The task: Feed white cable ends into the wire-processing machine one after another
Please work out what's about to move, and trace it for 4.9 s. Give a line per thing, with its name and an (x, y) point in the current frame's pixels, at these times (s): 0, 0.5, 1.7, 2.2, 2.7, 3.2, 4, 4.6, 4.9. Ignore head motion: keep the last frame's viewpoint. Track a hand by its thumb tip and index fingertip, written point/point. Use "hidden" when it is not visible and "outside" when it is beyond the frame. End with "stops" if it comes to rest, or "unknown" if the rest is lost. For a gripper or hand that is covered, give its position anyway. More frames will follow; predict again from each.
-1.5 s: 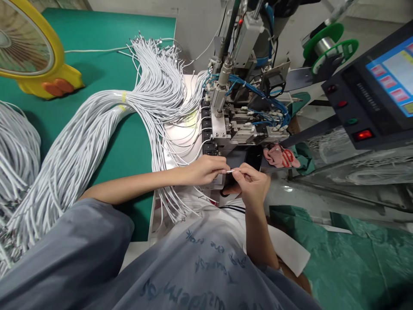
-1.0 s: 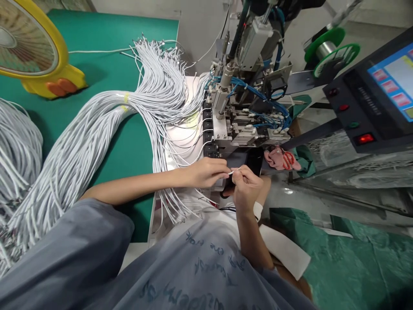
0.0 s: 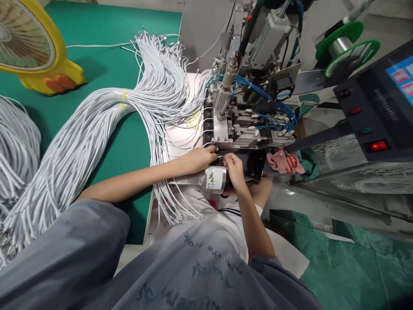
white cable: (219, 158) (219, 156) (204, 146) (204, 146) (204, 146) (204, 146) hidden hidden hidden
white cable: hidden hidden (231, 188) (228, 178) (227, 175) (227, 175) (222, 159) (220, 156) (220, 155)
left hand: (214, 158)/(209, 161) (210, 158)/(218, 156) (229, 186)/(232, 179) (227, 180)/(229, 183) (223, 176)/(224, 179) (224, 176)/(223, 179) (214, 162)/(212, 165) (211, 157)/(219, 156) (211, 157)/(217, 156)
right hand: (226, 155)/(225, 162) (224, 153)/(223, 161) (224, 188)/(225, 188) (233, 175)/(230, 178) (230, 174)/(225, 176) (231, 173)/(227, 182) (231, 162)/(225, 166) (224, 153)/(224, 160) (223, 153)/(224, 161)

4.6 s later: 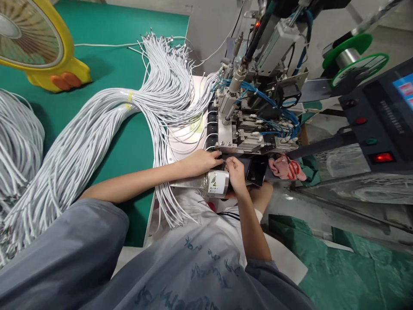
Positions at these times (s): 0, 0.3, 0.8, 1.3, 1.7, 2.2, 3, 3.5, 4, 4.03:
white cable: (223, 160) (223, 159) (214, 150) (208, 149) (208, 149) (208, 149) (208, 149) (208, 149) hidden hidden
white cable: hidden hidden hidden (191, 170) (236, 189) (236, 191) (233, 185) (229, 174) (222, 159) (222, 159)
left hand: (213, 161)/(222, 160) (214, 161)/(220, 160) (203, 153)/(204, 156) (234, 193)/(231, 191) (234, 190)/(233, 193) (234, 193)/(236, 195) (228, 186)/(227, 189) (223, 176)/(220, 179) (214, 162)/(214, 164) (213, 162)/(215, 164)
right hand: (227, 158)/(227, 164) (226, 158)/(226, 165) (229, 172)/(225, 179) (208, 194)/(206, 197) (248, 194)/(238, 187) (237, 191)/(236, 189) (236, 184)/(231, 188) (233, 173)/(228, 178) (227, 159)/(227, 166) (227, 159)/(226, 166)

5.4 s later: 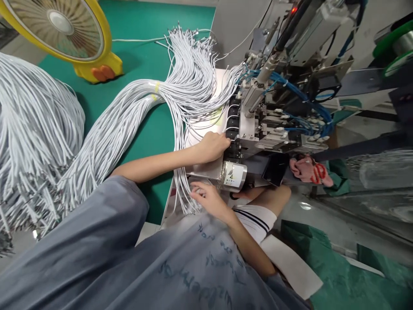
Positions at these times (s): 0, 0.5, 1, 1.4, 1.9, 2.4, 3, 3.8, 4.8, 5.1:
white cable: hidden (250, 178) (253, 170) (252, 169) (251, 171) (250, 172) (250, 168) (243, 155) (233, 151) (233, 140)
left hand: (223, 142)/(223, 145) (253, 183)/(255, 178) (251, 171)/(250, 176) (251, 170)/(250, 176) (249, 171)/(248, 174) (245, 169)/(244, 174) (247, 167)/(247, 171) (232, 156)/(238, 158) (224, 150)/(223, 153) (222, 140)/(224, 144)
right hand: (196, 191)/(191, 188) (242, 178)/(240, 180) (265, 169)/(258, 168) (255, 169)/(252, 169) (255, 171)/(252, 177) (254, 171)/(251, 179) (256, 166)/(249, 170) (249, 154)/(249, 162) (258, 157)/(253, 166) (193, 189)/(190, 186)

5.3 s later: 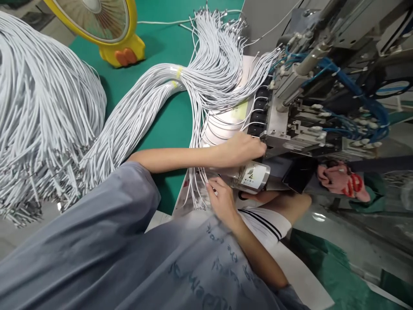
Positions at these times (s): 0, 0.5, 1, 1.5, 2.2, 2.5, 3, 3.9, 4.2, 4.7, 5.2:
white cable: (263, 140) (250, 139) (250, 139) (250, 139) (250, 139) (250, 139) hidden hidden hidden hidden hidden
white cable: (208, 183) (273, 194) (282, 196) (280, 189) (274, 178) (273, 172) (264, 155) (257, 152) (256, 138) (250, 139) (250, 139)
white cable: hidden hidden hidden hidden hidden hidden hidden hidden hidden (230, 158) (288, 185)
left hand: (253, 149)/(254, 152) (280, 208)/(276, 203) (284, 201)/(274, 204) (279, 188)/(269, 197) (265, 177)/(260, 180) (272, 174)/(263, 179) (254, 156)/(252, 158) (244, 149)/(242, 154) (244, 140)/(248, 140) (283, 189)/(277, 185) (283, 184)/(283, 191)
right hand: (207, 184)/(202, 185) (268, 200)/(267, 199) (297, 202)/(283, 194) (283, 192)/(279, 185) (279, 181)/(272, 185) (281, 171)/(271, 175) (272, 154)/(269, 163) (277, 156)/(273, 166) (225, 184)/(221, 184) (249, 185)/(243, 186) (299, 187)/(292, 185)

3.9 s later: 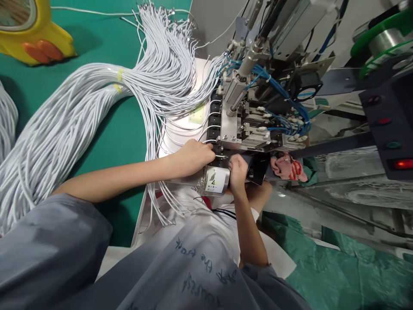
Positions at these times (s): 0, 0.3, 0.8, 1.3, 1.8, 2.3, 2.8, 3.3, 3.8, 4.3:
white cable: (216, 154) (214, 140) (209, 142) (209, 142) (209, 142) (209, 142) (209, 142) hidden hidden hidden
white cable: hidden hidden (187, 166) (241, 189) (238, 188) (235, 188) (233, 177) (224, 156) (225, 155) (216, 149)
left hand: (203, 153)/(203, 158) (202, 144)/(208, 143) (236, 193)/(234, 187) (236, 188)/(237, 194) (235, 188)/(235, 194) (232, 187)/(232, 192) (229, 179)/(226, 183) (213, 158)/(213, 159) (213, 157)/(223, 157) (203, 149)/(204, 152)
right hand: (234, 156)/(232, 166) (187, 193)/(184, 194) (209, 191)/(204, 193) (248, 188)/(244, 186) (240, 188)/(237, 190) (241, 184)/(234, 190) (239, 172)/(231, 177) (230, 155)/(229, 162) (228, 154)/(228, 162) (233, 170)/(227, 176)

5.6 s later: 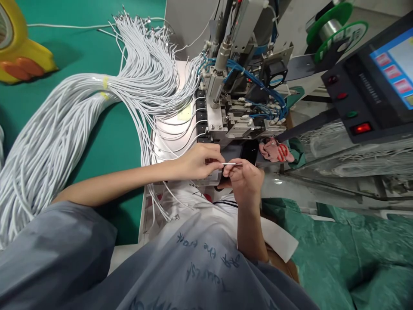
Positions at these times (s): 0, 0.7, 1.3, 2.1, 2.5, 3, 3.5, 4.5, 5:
white cable: (228, 164) (228, 165) (227, 166) (225, 162) (219, 153) (216, 148) (215, 147) (199, 135) (199, 135)
white cable: hidden hidden hidden hidden hidden hidden hidden (174, 186) (230, 171)
left hand: (223, 164)/(225, 169) (224, 165)/(229, 169) (222, 167)/(225, 171) (215, 160)/(219, 162) (210, 156)/(208, 158) (204, 149)/(214, 147) (206, 149)/(213, 147) (215, 158)/(213, 158) (226, 171)/(226, 176)
right hand: (243, 164)/(231, 162) (229, 165)/(231, 167) (231, 164)/(227, 168) (229, 161)/(227, 171) (226, 152)/(221, 158) (218, 144)/(220, 152) (218, 144)/(218, 153) (177, 189)/(177, 194) (240, 173)/(233, 170)

